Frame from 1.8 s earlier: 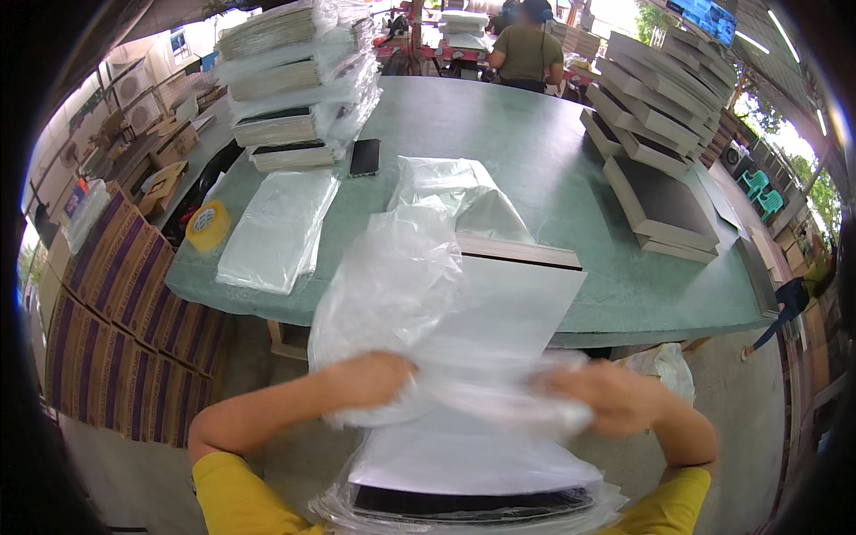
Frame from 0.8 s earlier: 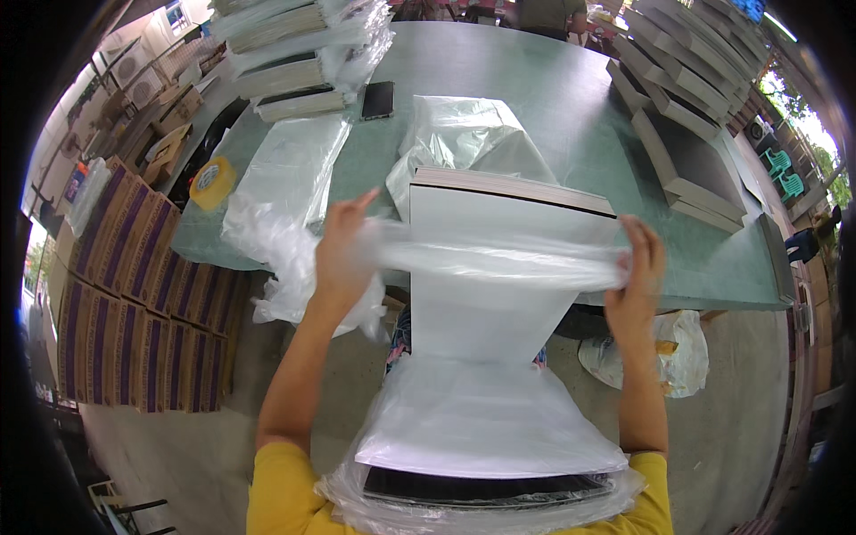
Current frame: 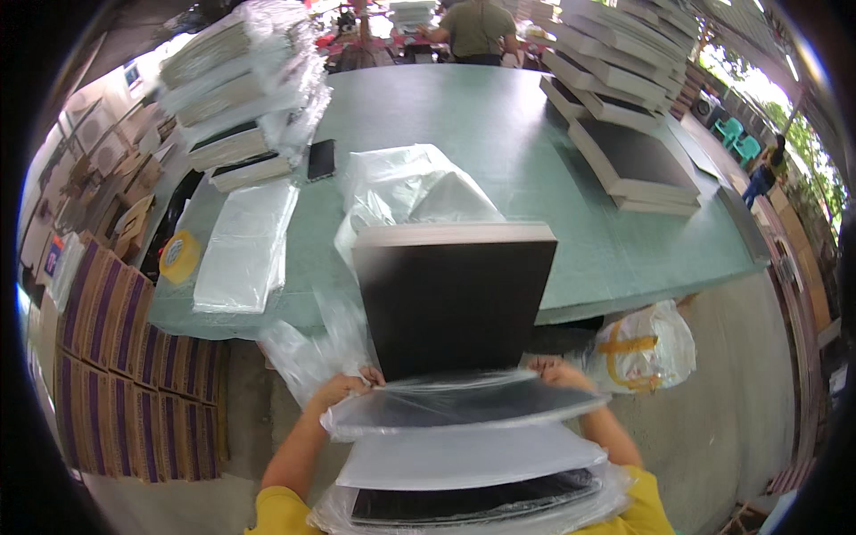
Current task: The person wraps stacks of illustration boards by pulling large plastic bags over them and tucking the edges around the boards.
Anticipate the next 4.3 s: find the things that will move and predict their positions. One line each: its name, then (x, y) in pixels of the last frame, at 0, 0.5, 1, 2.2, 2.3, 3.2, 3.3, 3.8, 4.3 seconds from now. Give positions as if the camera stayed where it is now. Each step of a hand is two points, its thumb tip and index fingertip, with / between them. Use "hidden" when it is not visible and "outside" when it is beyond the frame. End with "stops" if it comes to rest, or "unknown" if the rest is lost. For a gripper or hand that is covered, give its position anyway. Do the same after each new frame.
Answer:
bunch of clear plastic bags: (318, 354) (313, 366) (406, 334) (372, 337) (372, 341) (388, 372) (387, 372) (360, 355) (363, 357)
black and white illustration board: (461, 401) (443, 463) (459, 465) stops
left hand: (371, 392)/(382, 385) (429, 442)/(433, 415) (428, 318)/(428, 311) (378, 324)/(368, 314) (379, 327)/(368, 316) (455, 378)/(461, 350) (452, 377)/(454, 351) (340, 354)/(340, 338) (362, 339)/(351, 336)
right hand: (537, 380)/(524, 374) (570, 456)/(517, 468) (462, 361)/(458, 358) (550, 322)/(559, 313) (552, 326)/(558, 318) (494, 370)/(489, 365) (485, 369)/(483, 369) (500, 369)/(494, 369) (513, 312)/(500, 328)

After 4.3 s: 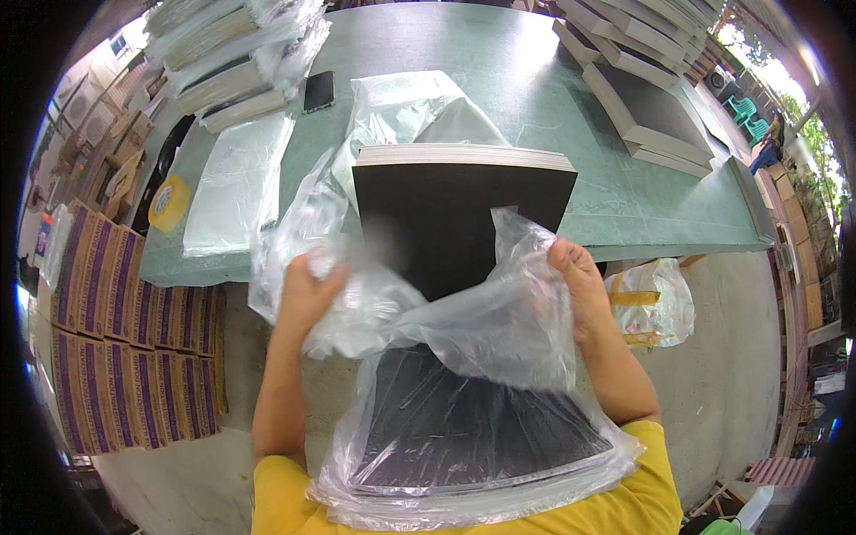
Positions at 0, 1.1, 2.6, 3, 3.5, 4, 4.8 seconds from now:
bunch of clear plastic bags: (361, 294) (397, 280) (260, 245) (313, 300) (330, 333) (322, 326) (305, 221)
black and white illustration board: (457, 241) (457, 241) (457, 256) (474, 321) (472, 390) (487, 282) (466, 244)
left hand: (361, 273)/(348, 270) (442, 271)/(444, 266) (336, 231)/(357, 175) (346, 329)/(363, 300) (325, 426)/(359, 409) (342, 260)/(343, 237) (326, 321)/(352, 287)
right hand: (536, 244)/(520, 262) (490, 335)/(489, 343) (606, 243)/(586, 196) (584, 316)/(566, 308) (611, 423)/(599, 413) (627, 269)/(617, 261) (547, 295)/(542, 278)

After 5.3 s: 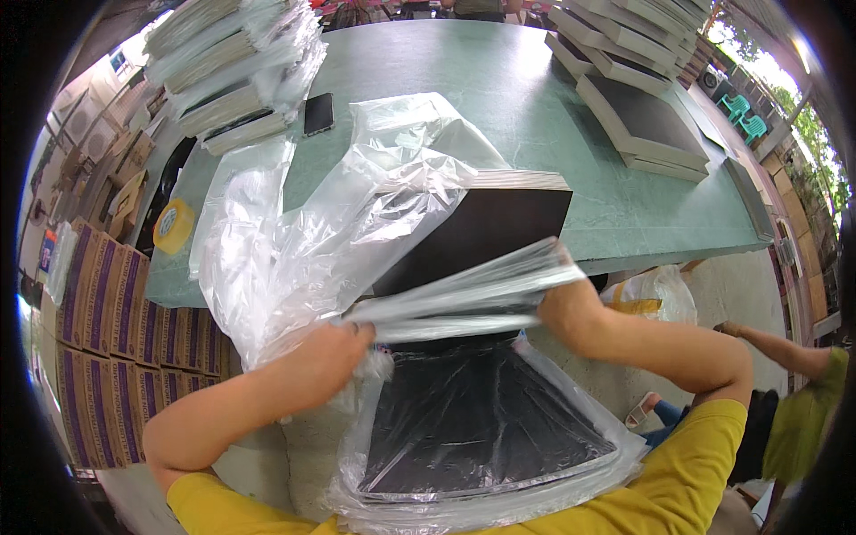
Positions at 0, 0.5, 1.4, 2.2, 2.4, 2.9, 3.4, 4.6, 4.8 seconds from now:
bunch of clear plastic bags: (301, 254) (295, 255) (280, 251) (334, 346) (349, 343) (387, 310) (431, 336) (369, 326) (354, 323)
black and white illustration board: (465, 265) (465, 265) (462, 288) (464, 405) (481, 388) (473, 423) stops
left hand: (351, 368)/(358, 327) (340, 342)/(352, 322) (344, 264)/(357, 220) (378, 353)/(370, 343) (382, 408)/(401, 391) (438, 277)/(448, 270) (457, 337)/(447, 317) (305, 302)/(302, 289) (334, 294)/(332, 281)
right hand: (549, 320)/(539, 305) (537, 351)/(531, 343) (609, 269)/(595, 236) (523, 329)/(519, 325) (536, 411)/(487, 404) (460, 326)/(457, 322) (535, 258)/(526, 262) (566, 270)/(557, 274) (506, 299)/(500, 303)

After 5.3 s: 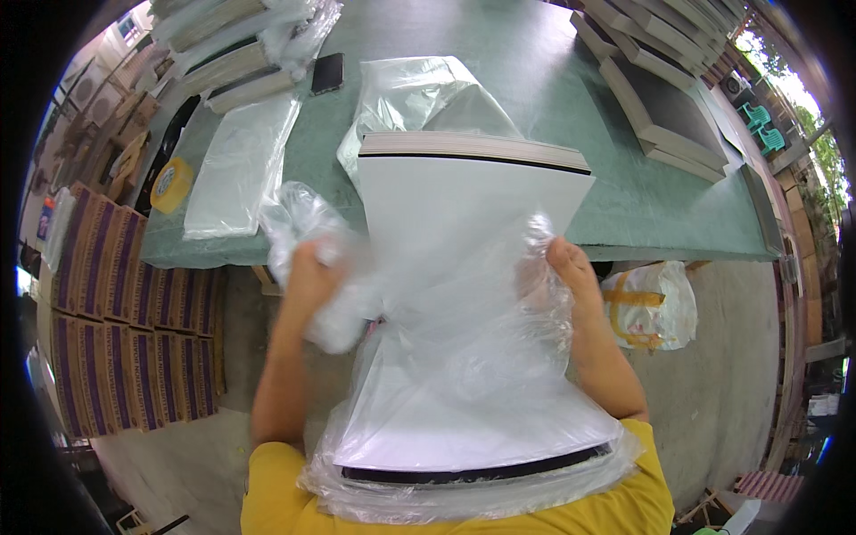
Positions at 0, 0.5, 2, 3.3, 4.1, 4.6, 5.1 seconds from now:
bunch of clear plastic bags: (341, 274) (334, 258) (405, 269) (334, 193) (303, 229) (314, 257) (351, 309)
black and white illustration board: (465, 238) (465, 238) (465, 238) (465, 238) (484, 234) (466, 316) (434, 380)
left hand: (349, 261)/(346, 264) (352, 244)/(340, 238) (374, 391)/(398, 389) (362, 270)/(358, 265) (388, 186)/(409, 145) (349, 310)/(361, 304) (383, 317)/(381, 316)
right hand: (546, 241)/(525, 266) (576, 234)/(556, 264) (529, 412)/(506, 396) (555, 359)/(561, 334) (624, 220)/(615, 185) (565, 312)/(554, 302) (518, 329)/(512, 327)

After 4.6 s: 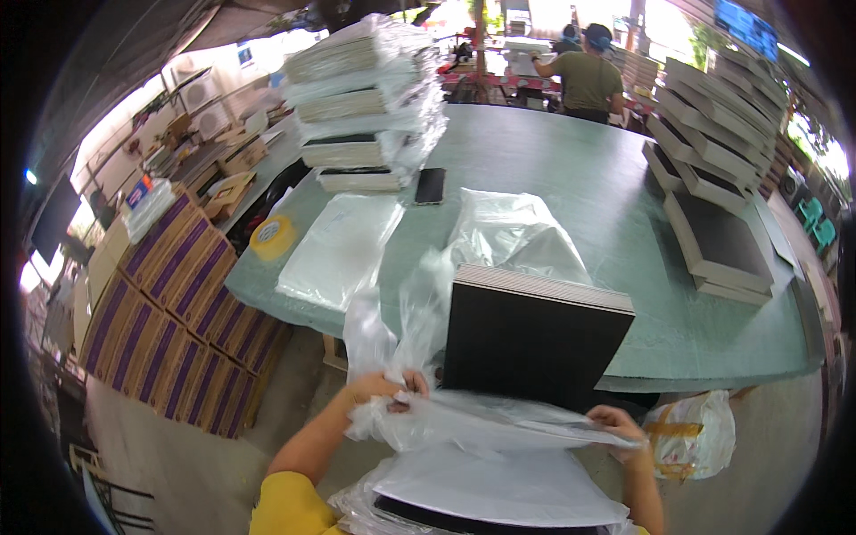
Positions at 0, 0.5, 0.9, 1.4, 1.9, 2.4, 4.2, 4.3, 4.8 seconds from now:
bunch of clear plastic bags: (395, 348) (409, 399) (408, 391) (409, 403) (403, 395) (404, 394) (474, 334) (423, 349) (483, 405)
black and white illustration board: (508, 423) (461, 476) (444, 470) (431, 468) (419, 448) (423, 455) (485, 495) stops
left hand: (413, 397)/(423, 395) (435, 413)/(434, 412) (431, 416)/(430, 416) (433, 409)/(431, 410) (427, 407)/(424, 409) (424, 416)/(422, 418) (493, 343)/(492, 338) (443, 303)/(444, 305) (510, 402)/(510, 386)
right hand: (596, 433)/(589, 424) (553, 448)/(548, 445) (546, 444)/(542, 439) (546, 445)/(542, 442) (535, 442)/(534, 436) (541, 441)/(538, 438) (525, 399)/(522, 387) (521, 406)/(517, 396) (551, 366)/(541, 358)

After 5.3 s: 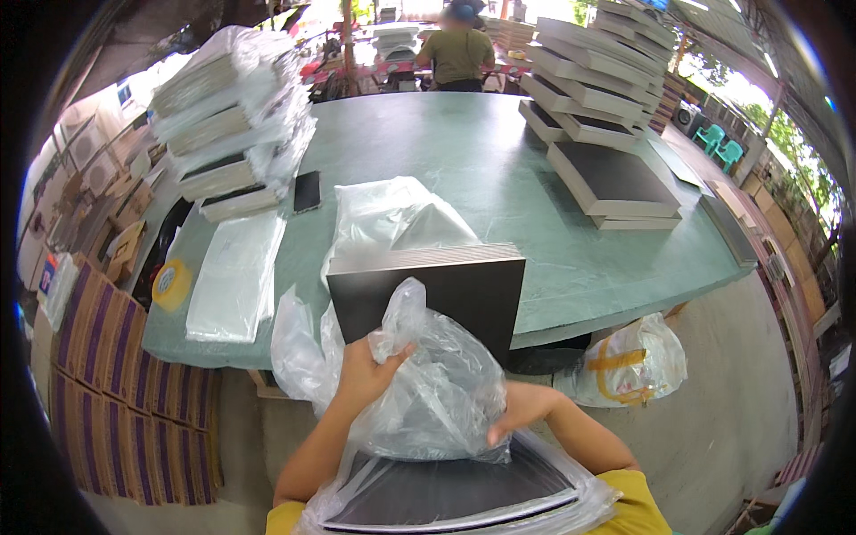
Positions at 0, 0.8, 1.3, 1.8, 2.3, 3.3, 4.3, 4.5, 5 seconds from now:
bunch of clear plastic bags: (408, 374) (418, 377) (378, 377) (399, 392) (385, 381) (357, 391) (344, 396) (353, 386) (312, 355)
left hand: (410, 353)/(401, 348) (424, 369)/(422, 356) (307, 346)/(304, 340) (454, 393)/(447, 372) (443, 373)/(434, 362) (379, 372)/(377, 363) (388, 411)/(387, 391) (425, 394)/(415, 380) (293, 345)/(288, 342)
right hand: (480, 427)/(462, 410) (473, 353)/(471, 360) (503, 342)/(495, 348) (455, 356)/(463, 358) (467, 373)/(464, 363) (450, 353)/(439, 337) (427, 396)/(433, 394) (431, 375)/(440, 381) (486, 337)/(482, 367)

